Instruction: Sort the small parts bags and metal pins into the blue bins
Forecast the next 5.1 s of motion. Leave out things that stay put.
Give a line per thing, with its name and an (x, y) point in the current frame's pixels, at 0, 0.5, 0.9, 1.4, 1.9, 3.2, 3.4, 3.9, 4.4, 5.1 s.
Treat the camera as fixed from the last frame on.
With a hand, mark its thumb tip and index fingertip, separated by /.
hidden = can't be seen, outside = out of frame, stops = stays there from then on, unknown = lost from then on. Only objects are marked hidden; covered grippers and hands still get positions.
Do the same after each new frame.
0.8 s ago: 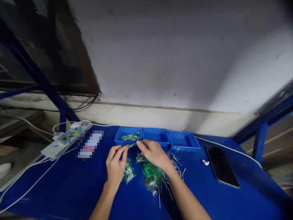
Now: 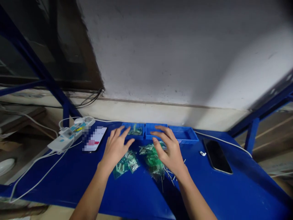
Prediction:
green parts bag: hidden (132, 151) (132, 142) (132, 127) hidden hidden hidden hidden hidden hidden
green parts bag: (132, 163) (132, 163) (132, 163) (132, 163) hidden (169, 135) hidden hidden hidden hidden
green parts bag: (120, 169) (120, 169) (120, 169) (120, 169) (120, 169) (121, 166) (122, 168) (143, 154) (151, 112) (149, 112)
left hand: (133, 140)/(131, 131) (131, 151)/(131, 152) (142, 178)/(144, 171) (131, 135)/(134, 128) (133, 166)/(135, 166) (121, 166)/(121, 156) (118, 168)/(119, 163) (140, 156)/(147, 157) (147, 114)/(147, 111) (149, 116)/(152, 116)
right hand: (155, 141)/(150, 136) (154, 171)/(151, 169) (150, 166)/(148, 167) (155, 170)/(150, 166) (142, 179)/(139, 179) (165, 143)/(166, 132) (143, 149)/(142, 133) (149, 148)/(148, 149) (160, 122)/(153, 118) (158, 122)/(153, 117)

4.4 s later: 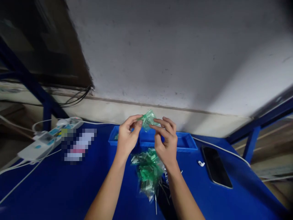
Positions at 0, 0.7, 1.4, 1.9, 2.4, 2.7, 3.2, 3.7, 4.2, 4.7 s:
green parts bag: (148, 120) (142, 116) (145, 121) (130, 125) hidden hidden hidden hidden hidden hidden
green parts bag: hidden hidden hidden hidden (140, 160) (136, 159) (143, 160) (143, 156) (146, 153) (146, 156)
left hand: (143, 121)/(143, 116) (145, 123)/(148, 122) (144, 121)/(150, 119) (131, 130)/(133, 123) (137, 153)/(136, 148) (136, 159)/(136, 155) (140, 160)/(143, 163) (138, 154)/(139, 150) (143, 161)/(146, 159) (141, 162)/(149, 158)
right hand: (158, 131)/(150, 127) (156, 130)/(150, 125) (158, 131)/(152, 125) (177, 133)/(172, 129) (167, 133)/(162, 129) (148, 147)/(144, 145) (146, 161)/(146, 151) (151, 164)/(144, 161) (152, 159)/(150, 156) (150, 158)/(145, 154)

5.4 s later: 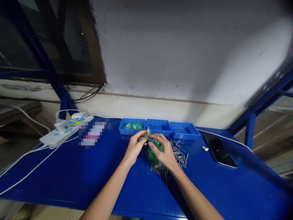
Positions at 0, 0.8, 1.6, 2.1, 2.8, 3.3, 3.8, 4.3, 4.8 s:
green parts bag: hidden hidden (151, 148) (153, 140) (149, 137) (157, 135) (137, 127) hidden hidden
left hand: (147, 137)/(149, 131) (146, 135)/(148, 132) (157, 154)/(153, 149) (152, 143)/(151, 144) (148, 135)/(147, 136) (154, 141)/(156, 139) (131, 126)/(130, 123) (138, 132)/(139, 128) (144, 133)/(145, 142)
right hand: (150, 143)/(148, 138) (150, 143)/(147, 138) (152, 133)/(151, 128) (156, 137)/(156, 143) (153, 144)/(150, 141) (160, 136)/(159, 136) (156, 144)/(151, 140) (157, 140)/(156, 136) (156, 139)/(152, 138)

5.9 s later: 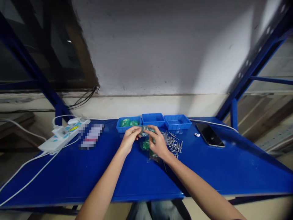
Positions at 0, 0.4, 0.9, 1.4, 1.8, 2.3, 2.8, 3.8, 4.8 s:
green parts bag: hidden (148, 145) (145, 143) (148, 128) (130, 120) hidden hidden hidden hidden
green parts bag: hidden hidden hidden hidden (140, 141) (142, 140) (145, 134) (121, 117) (118, 117)
left hand: (142, 128)/(142, 129) (146, 134)/(149, 133) (145, 140)/(144, 137) (142, 133)/(147, 131) (128, 121)/(128, 121) (142, 141)/(140, 137) (142, 135)/(145, 137) (145, 134)/(146, 132) (115, 120)/(121, 115)
right hand: (150, 138)/(143, 132) (151, 125)/(151, 128) (145, 126)/(143, 124) (152, 127)/(151, 125) (147, 133)/(141, 130) (148, 132)/(145, 132) (147, 129)/(147, 131) (154, 134)/(154, 129) (152, 131)/(153, 133)

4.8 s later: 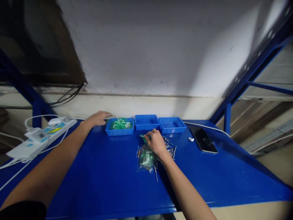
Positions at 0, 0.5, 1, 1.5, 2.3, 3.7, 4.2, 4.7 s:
green parts bag: (108, 118) (103, 111) hidden hidden hidden hidden hidden hidden
green parts bag: (145, 138) (145, 138) (145, 133) (144, 130) hidden hidden hidden hidden
green parts bag: hidden hidden hidden hidden (147, 137) (150, 119) hidden hidden
left hand: (105, 121)/(112, 116) (101, 114)/(100, 113) (132, 127)/(136, 131) (140, 140)/(142, 134) (132, 134)/(133, 134) (125, 134)/(124, 129) (121, 134)/(125, 133) (123, 132)/(119, 127)
right hand: (146, 135)/(146, 136) (145, 135)/(146, 136) (145, 131)/(143, 132) (147, 130)/(146, 130) (147, 140)/(151, 136) (152, 122)/(153, 120) (141, 132)/(143, 129) (141, 137)/(141, 133)

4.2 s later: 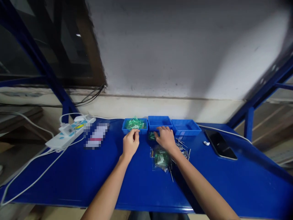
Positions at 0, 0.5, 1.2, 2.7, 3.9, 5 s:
green parts bag: (152, 136) (153, 137) (148, 138) (157, 102) hidden hidden
green parts bag: (161, 158) (161, 158) (161, 158) (161, 158) (153, 145) (159, 138)
left hand: (138, 133)/(140, 133) (138, 132)/(134, 126) (147, 134)/(146, 135) (154, 157)/(155, 148) (149, 143)/(153, 144) (152, 147)/(157, 144)
right hand: (155, 132)/(156, 129) (154, 137)/(154, 134) (146, 142)/(145, 138) (158, 113)/(154, 106) (143, 125)/(143, 127) (164, 132)/(163, 134)

